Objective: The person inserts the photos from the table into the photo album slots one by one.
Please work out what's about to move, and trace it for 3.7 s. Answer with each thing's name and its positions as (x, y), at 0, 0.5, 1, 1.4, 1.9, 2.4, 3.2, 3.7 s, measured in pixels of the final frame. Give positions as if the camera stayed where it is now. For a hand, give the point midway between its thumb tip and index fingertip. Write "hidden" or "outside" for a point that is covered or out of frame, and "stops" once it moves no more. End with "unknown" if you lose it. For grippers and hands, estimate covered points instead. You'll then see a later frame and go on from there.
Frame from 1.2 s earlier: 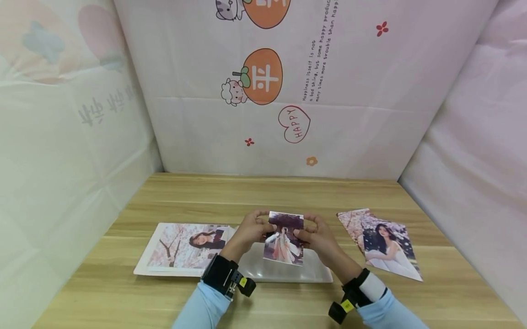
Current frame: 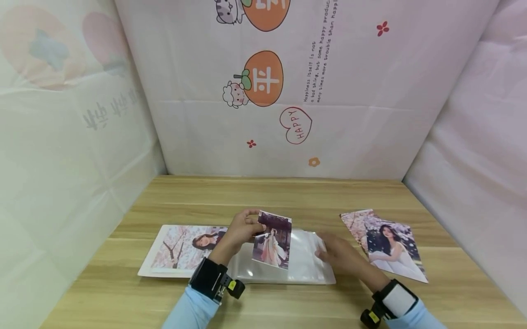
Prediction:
small dark photo of a figure in a flowing gown: (273, 239) (269, 240) (268, 237) (234, 231) (211, 236) (217, 238) (216, 245) (219, 247)
left hand: (268, 220) (264, 220) (258, 220) (224, 221) (200, 229) (206, 234) (198, 245) (201, 249)

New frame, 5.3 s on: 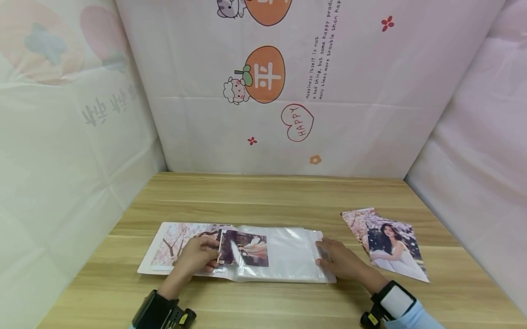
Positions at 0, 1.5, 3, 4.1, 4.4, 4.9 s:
small dark photo of a figure in a flowing gown: (244, 249) (264, 249) (270, 252) (269, 256) stops
left hand: (225, 250) (244, 251) (257, 256) (263, 276) stops
right hand: (323, 252) (323, 252) (331, 254) (335, 262) stops

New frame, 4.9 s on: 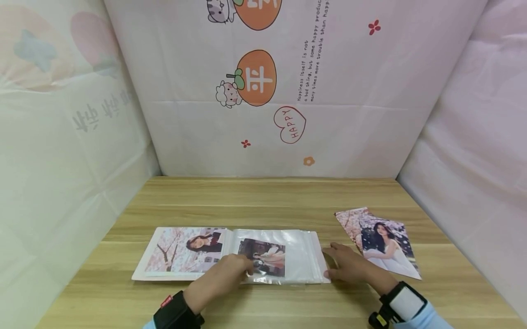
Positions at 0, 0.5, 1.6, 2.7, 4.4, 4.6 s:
small dark photo of a figure in a flowing gown: (262, 258) (262, 257) (258, 244) (210, 234) (197, 256) (197, 256)
clear plastic photo album page: (270, 257) (271, 255) (266, 241) (205, 228) hidden (192, 256)
left hand: (254, 276) (253, 275) (242, 266) (195, 235) unknown

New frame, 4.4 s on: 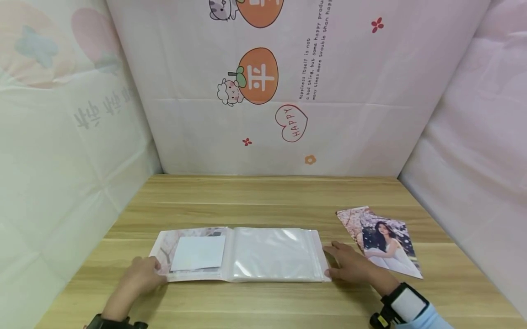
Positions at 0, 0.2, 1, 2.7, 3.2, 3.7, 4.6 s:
photo of a woman in a white dress: (390, 246) (390, 246) (390, 246) hidden (384, 242) (382, 239) (378, 232)
right hand: (330, 261) (330, 261) (349, 248) unknown

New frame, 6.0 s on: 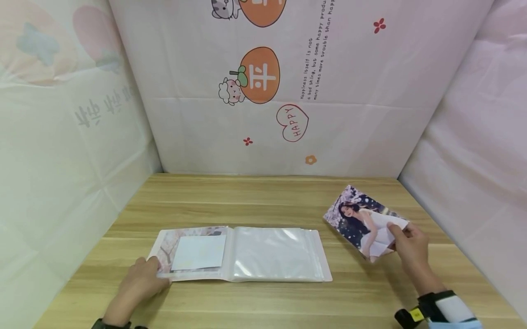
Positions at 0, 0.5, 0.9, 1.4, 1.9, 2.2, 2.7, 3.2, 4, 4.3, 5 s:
photo of a woman in a white dress: (365, 223) (339, 226) (313, 232) (288, 244) (269, 247) (263, 248) (259, 248) (256, 247) (255, 248) (254, 248) (249, 249)
right hand: (394, 223) (370, 223) (346, 226) (319, 235) (300, 234) (295, 237) (291, 246) (292, 239) (292, 242) (292, 241) (287, 243)

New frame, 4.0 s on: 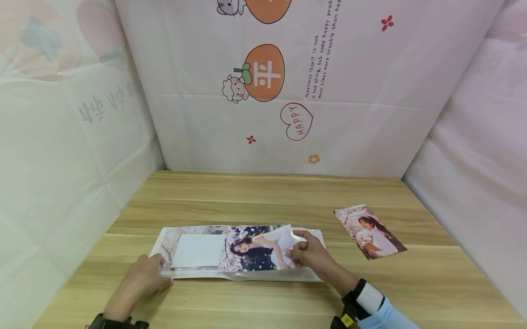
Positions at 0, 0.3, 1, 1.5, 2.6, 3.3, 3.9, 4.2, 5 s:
photo of a woman in a white dress: (257, 248) (256, 248) (251, 248) (240, 249) (224, 249) (209, 248) (200, 247) (195, 245) (197, 239)
left hand: (173, 275) (173, 274) (173, 274) (174, 275) (170, 274) (169, 271) (168, 269) (167, 268) (173, 261)
right hand: (294, 242) (294, 241) (289, 243) (282, 245) (266, 250) (252, 252) (239, 253) (233, 253) (236, 250)

